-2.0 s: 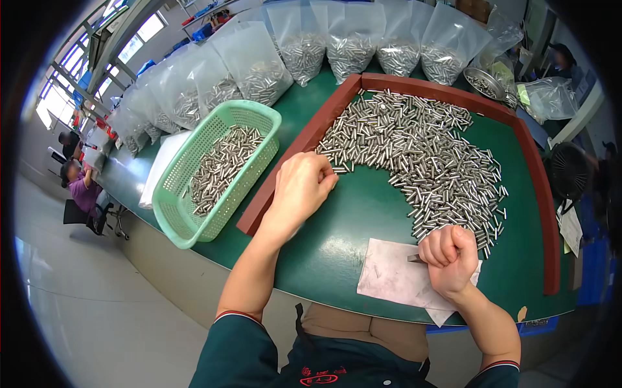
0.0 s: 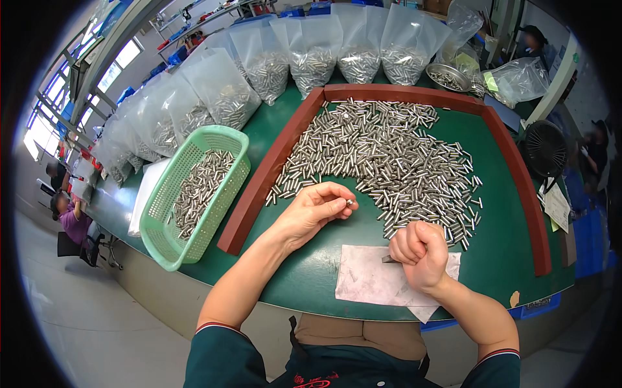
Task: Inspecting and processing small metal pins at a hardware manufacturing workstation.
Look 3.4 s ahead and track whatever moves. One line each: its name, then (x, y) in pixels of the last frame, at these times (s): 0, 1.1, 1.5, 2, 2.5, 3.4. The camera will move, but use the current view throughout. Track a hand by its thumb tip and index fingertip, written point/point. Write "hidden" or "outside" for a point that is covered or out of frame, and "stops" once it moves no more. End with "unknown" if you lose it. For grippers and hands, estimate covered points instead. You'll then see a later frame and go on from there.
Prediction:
small steel pin: (350, 202) (378, 259) (377, 258) (377, 259) (373, 244) (363, 215)
left hand: (343, 203)/(348, 198) (369, 262)/(368, 260) (367, 261)/(367, 259) (369, 261)/(368, 259) (372, 259)/(373, 256) (358, 213)/(363, 211)

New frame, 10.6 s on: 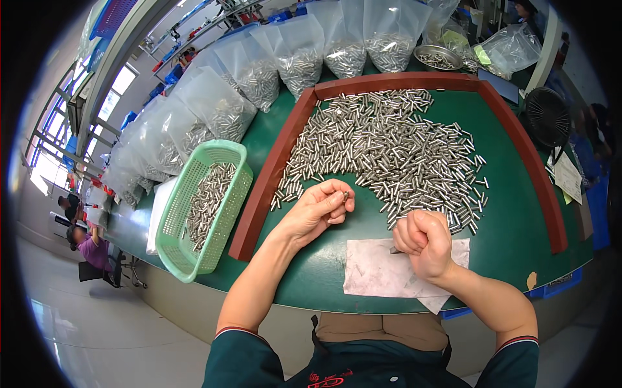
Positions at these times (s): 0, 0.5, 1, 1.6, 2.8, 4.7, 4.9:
small steel pin: (345, 196) (384, 249) (383, 251) (383, 251) (357, 210) hidden hidden
left hand: (340, 195)/(346, 195) (382, 253)/(377, 246) (380, 258)/(368, 252) (381, 257)/(369, 252) (354, 204)/(365, 206) (348, 200)/(348, 194) (356, 211)/(355, 208)

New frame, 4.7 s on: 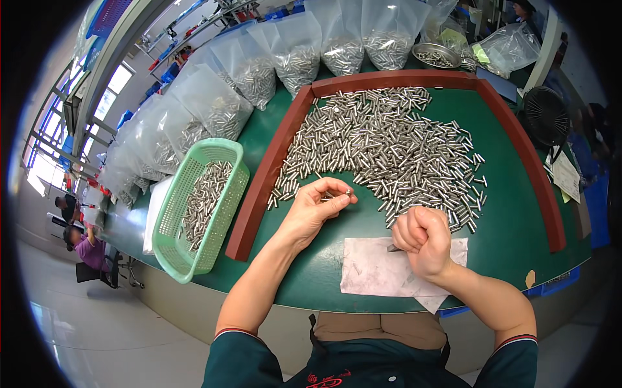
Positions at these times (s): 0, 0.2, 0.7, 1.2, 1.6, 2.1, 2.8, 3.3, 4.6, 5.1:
small metal scraper blade: (394, 248) (393, 249) (398, 247) (397, 248) (396, 249) (405, 245) (417, 238) (394, 254) (395, 255) (399, 249)
small steel pin: (348, 193) (356, 203) (381, 254) (379, 255) (378, 254) (373, 246) (366, 233) (356, 202) hidden hidden
left hand: (346, 198)/(345, 193) (354, 209)/(353, 206) (375, 259)/(370, 254) (374, 259)/(364, 257) (375, 258)/(366, 256) (376, 258)/(366, 255) (375, 242)/(370, 241) (350, 196)/(364, 196) (339, 187)/(345, 183) (346, 191)/(347, 186)

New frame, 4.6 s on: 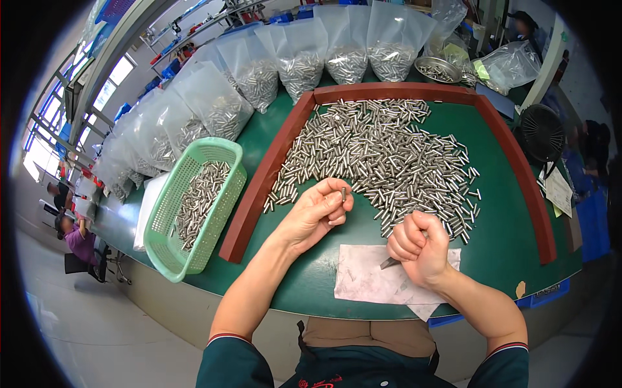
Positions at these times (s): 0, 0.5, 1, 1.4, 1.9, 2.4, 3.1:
small metal scraper blade: (390, 263) (394, 257) (398, 252) (402, 247) (397, 256) (397, 255) hidden
small steel pin: (343, 195) (347, 196) (350, 202) (377, 257) stops
left hand: (337, 194)/(343, 191) (344, 199)/(345, 194) (347, 205)/(347, 199) (376, 261)/(371, 256) (372, 265)/(364, 260) stops

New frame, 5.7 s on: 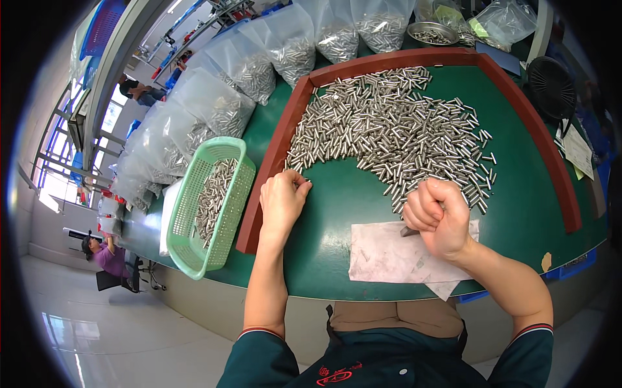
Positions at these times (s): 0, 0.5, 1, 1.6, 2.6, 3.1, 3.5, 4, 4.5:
small steel pin: (308, 181) (365, 198) (365, 201) (350, 187) hidden hidden hidden hidden hidden
small steel pin: hidden hidden hidden hidden (350, 180) (357, 193) (353, 189) hidden hidden
left hand: (306, 186)/(299, 185) (359, 201)/(358, 198) (358, 203)/(359, 200) (339, 179)/(350, 182) (342, 185)/(345, 182) (350, 191)/(353, 188) (349, 187)/(353, 187) (274, 154)/(287, 171) (301, 190)/(293, 185)

